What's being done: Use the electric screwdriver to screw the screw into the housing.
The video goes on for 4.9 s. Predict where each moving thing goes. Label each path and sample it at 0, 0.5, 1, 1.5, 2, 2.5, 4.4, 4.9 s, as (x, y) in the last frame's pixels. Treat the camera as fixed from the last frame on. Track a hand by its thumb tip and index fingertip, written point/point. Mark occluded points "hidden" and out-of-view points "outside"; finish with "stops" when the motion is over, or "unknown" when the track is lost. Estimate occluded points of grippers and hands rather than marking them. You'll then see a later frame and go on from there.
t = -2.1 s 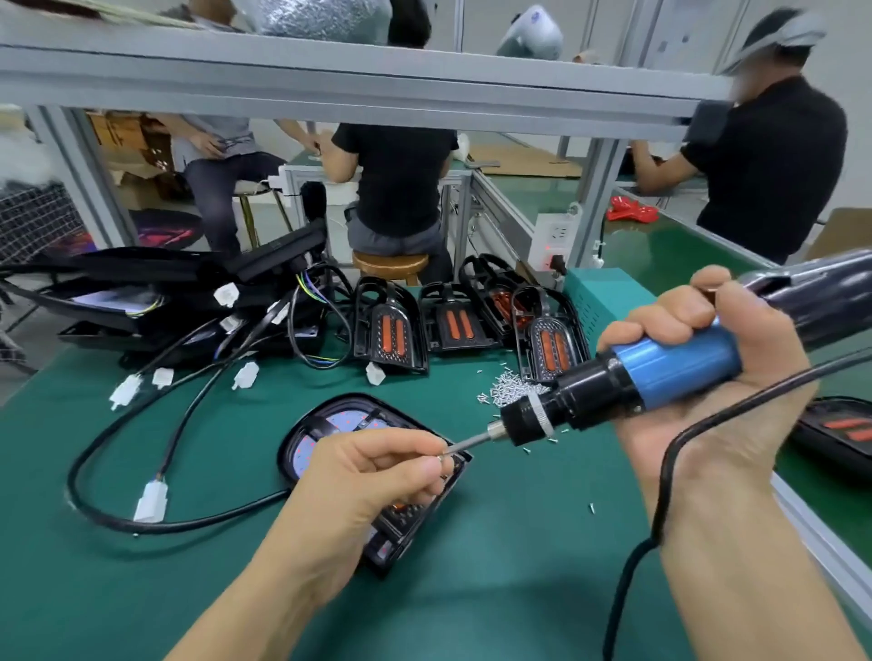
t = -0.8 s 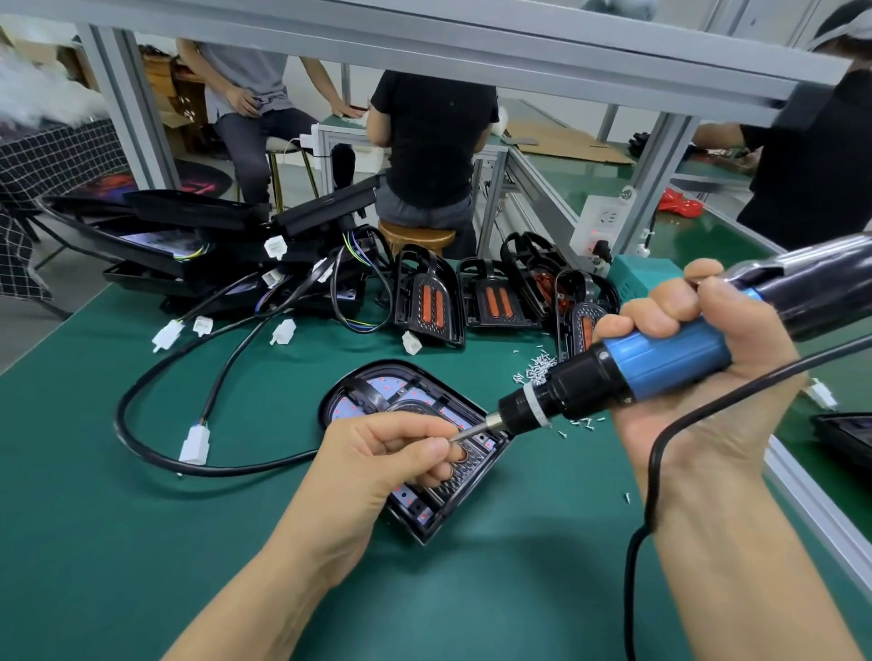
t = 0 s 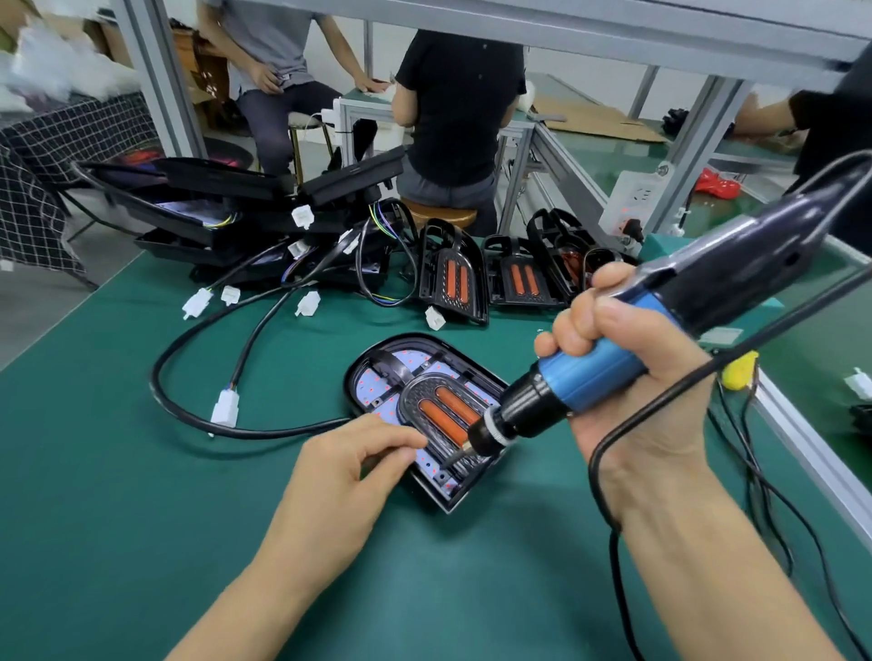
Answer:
blue and black electric screwdriver: (627, 343) (582, 337) (815, 319) (865, 345) outside hidden (663, 313) (688, 319)
left hand: (413, 449)/(434, 451) (422, 454)/(440, 455) (521, 363)/(533, 366) (566, 370)/(583, 377) (607, 349)/(618, 339) unknown
right hand: (585, 316)/(600, 289) (515, 347)/(531, 310) (778, 269)/(819, 249) (808, 297)/(869, 289) outside unknown

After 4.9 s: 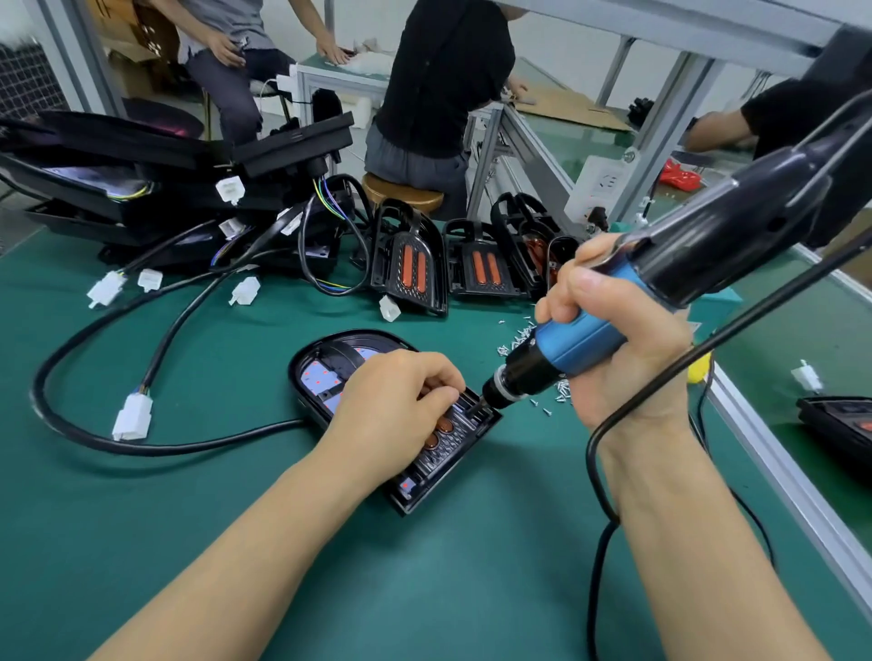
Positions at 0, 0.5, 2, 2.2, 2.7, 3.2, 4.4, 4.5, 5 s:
blue and black electric screwdriver: (660, 317) (698, 320) outside (813, 290) (730, 287) (687, 283) (391, 244) (381, 251) (355, 253)
small silver screw: hidden hidden (519, 348) (480, 374) (446, 387) (426, 400) (307, 397) (307, 398) hidden
left hand: (449, 388)/(464, 398) (439, 395)/(455, 401) (519, 369)/(520, 348) (481, 397)/(489, 372) (449, 406)/(457, 386) (429, 415)/(436, 398) (318, 393)/(324, 398) (311, 392)/(321, 398) (298, 378)/(310, 378)

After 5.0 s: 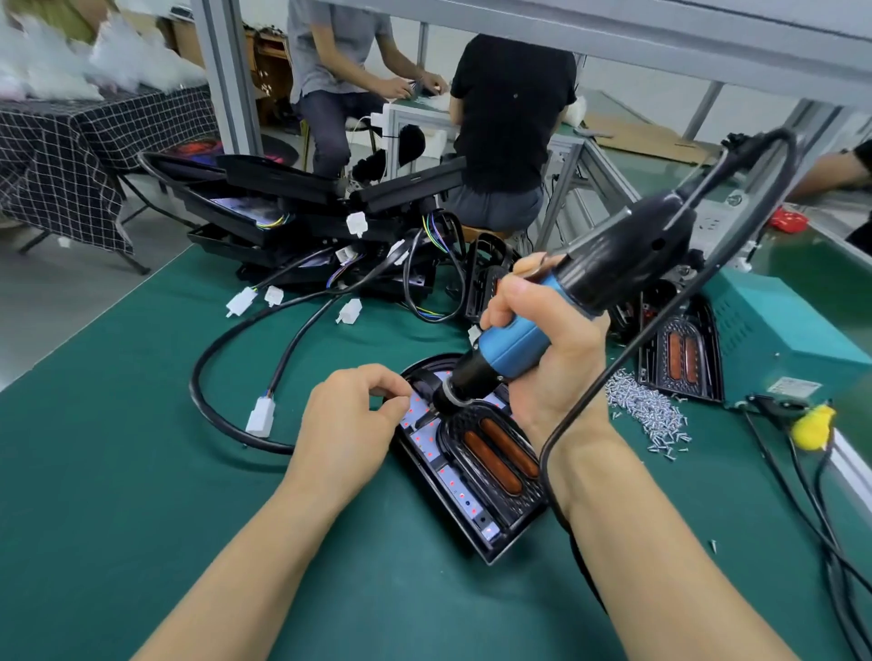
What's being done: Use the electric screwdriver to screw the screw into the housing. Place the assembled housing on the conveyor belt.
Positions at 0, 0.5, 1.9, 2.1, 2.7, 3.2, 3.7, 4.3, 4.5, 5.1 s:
blue and black electric screwdriver: (552, 311) (525, 286) (757, 428) (767, 446) (771, 508) (771, 486) stops
black lamp housing with orange-striped insert and cable: (477, 452) (477, 452) (477, 452) (477, 452) (477, 452) (534, 448) (664, 215) (805, 235) (648, 313) (538, 322)
left hand: (401, 398)/(415, 400) (402, 403)/(421, 404) (329, 412)/(324, 391) (332, 402)/(344, 395) (455, 336)/(468, 336) (448, 352)/(479, 361) (537, 323)/(559, 338) (315, 352)/(353, 345) (336, 205)/(372, 205) (475, 186)/(448, 152)
right hand: (494, 292)/(521, 277) (445, 291)/(475, 268) (676, 379)/(738, 413) (692, 388)/(752, 425) (705, 418)/(765, 433) (562, 409)/(557, 408) (716, 213)/(661, 225) (835, 228)/(763, 247) (698, 291)/(640, 316) (560, 301)/(507, 323)

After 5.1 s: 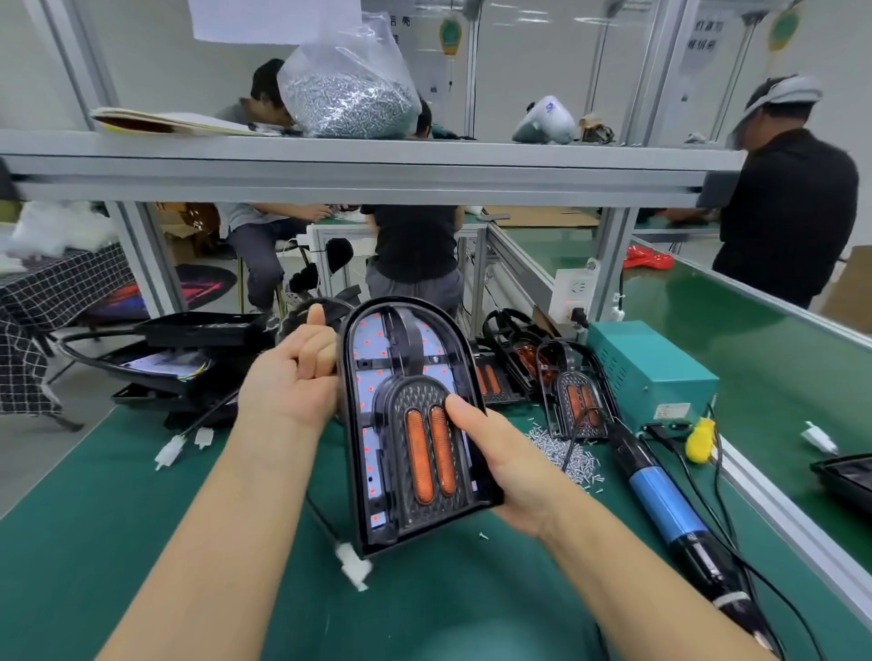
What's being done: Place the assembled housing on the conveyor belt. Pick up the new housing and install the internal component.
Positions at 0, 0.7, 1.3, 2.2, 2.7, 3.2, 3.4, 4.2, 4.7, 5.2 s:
black lamp housing with orange-striped insert and cable: (416, 423) (458, 370) (630, 358) outside outside outside outside outside outside hidden
left hand: (335, 333)/(320, 304) (415, 378)/(450, 364) (579, 354)/(586, 312) outside outside outside outside (811, 528)/(813, 469) (562, 453)/(560, 397) (346, 344)/(303, 288)
right hand: (430, 401)/(399, 425) (487, 358)/(480, 340) (648, 346)/(661, 308) outside outside outside outside (847, 468)/(853, 465) (577, 420)/(592, 388) (504, 450)/(514, 415)

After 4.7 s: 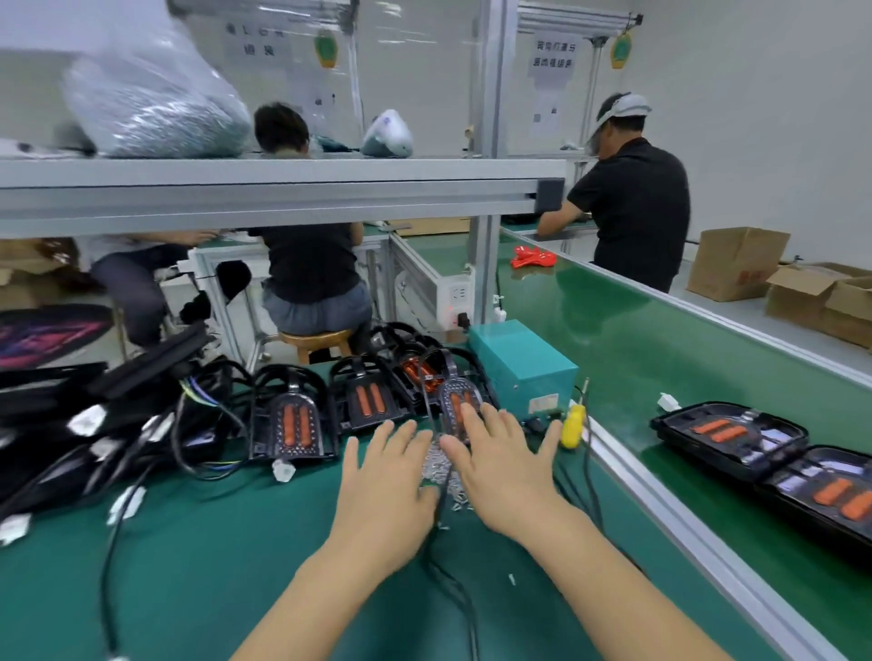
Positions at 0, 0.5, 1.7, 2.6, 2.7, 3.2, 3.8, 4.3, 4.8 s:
black lamp housing with LED board and cable: (153, 363) (153, 363) (240, 446) (304, 565) (301, 568) (310, 565) (307, 581) (317, 583) (317, 583)
left hand: (433, 468)/(428, 410) (183, 390)/(116, 333) (191, 522)/(246, 509) (202, 378)/(210, 371) (201, 372)/(204, 351) outside outside outside outside
right hand: (445, 431)/(463, 395) (379, 475)/(392, 434) (302, 412)/(272, 423) (346, 485)/(345, 487) (346, 491)/(334, 503) (375, 504)/(339, 539) (353, 525)/(356, 529) (346, 475)/(366, 450) (282, 470)/(274, 409)

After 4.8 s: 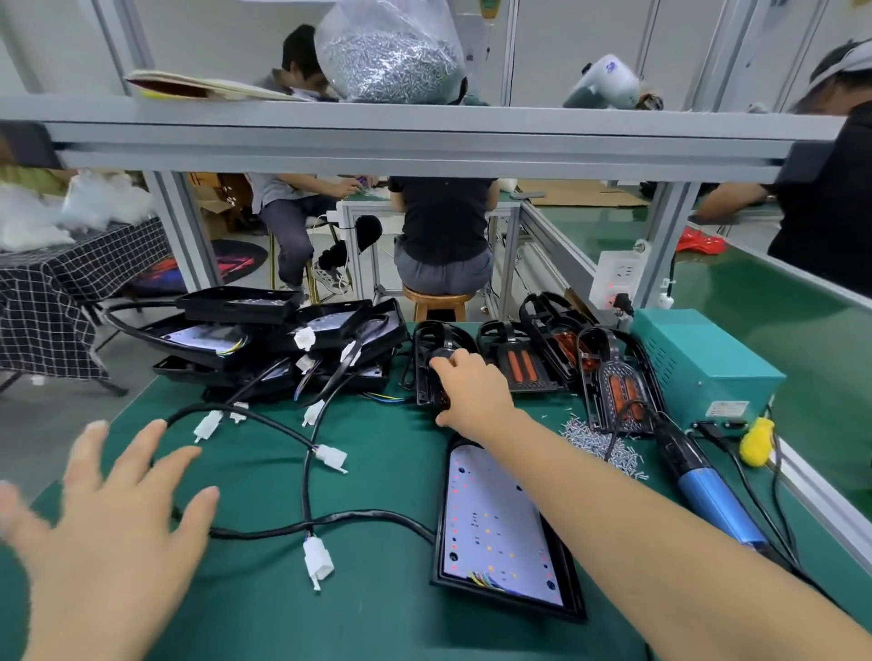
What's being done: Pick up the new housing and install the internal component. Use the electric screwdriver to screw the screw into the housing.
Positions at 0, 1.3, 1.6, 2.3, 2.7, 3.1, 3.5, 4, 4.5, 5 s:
blue and black electric screwdriver: (719, 507) (719, 507) (719, 507) (719, 507) (719, 507) (719, 507) (719, 507) (727, 524) (790, 502) outside
black lamp housing with LED board and cable: (504, 529) (469, 525) (482, 521) (472, 519) (470, 536) (477, 536) (475, 536) (468, 515) stops
black insert frame with two orange strips: (444, 361) (498, 472) (487, 515) (480, 525) (481, 540) (491, 542) (486, 536) (479, 514) (490, 520) (490, 520)
left hand: (207, 492)/(190, 473) (412, 449)/(436, 446) (413, 433)/(460, 449) (421, 460)/(421, 441) (419, 444)/(421, 446) (435, 444)/(430, 450) (436, 456)/(431, 469) (412, 447)/(400, 447) (535, 457)/(535, 456) (675, 560)/(699, 567)
right hand: (438, 415)/(435, 358) (551, 512)/(501, 472) (518, 560)/(473, 517) (533, 488)/(521, 465) (509, 470)/(509, 501) (509, 472)/(530, 518) (524, 465)/(521, 498) (673, 507)/(727, 496) (726, 500)/(737, 483) outside

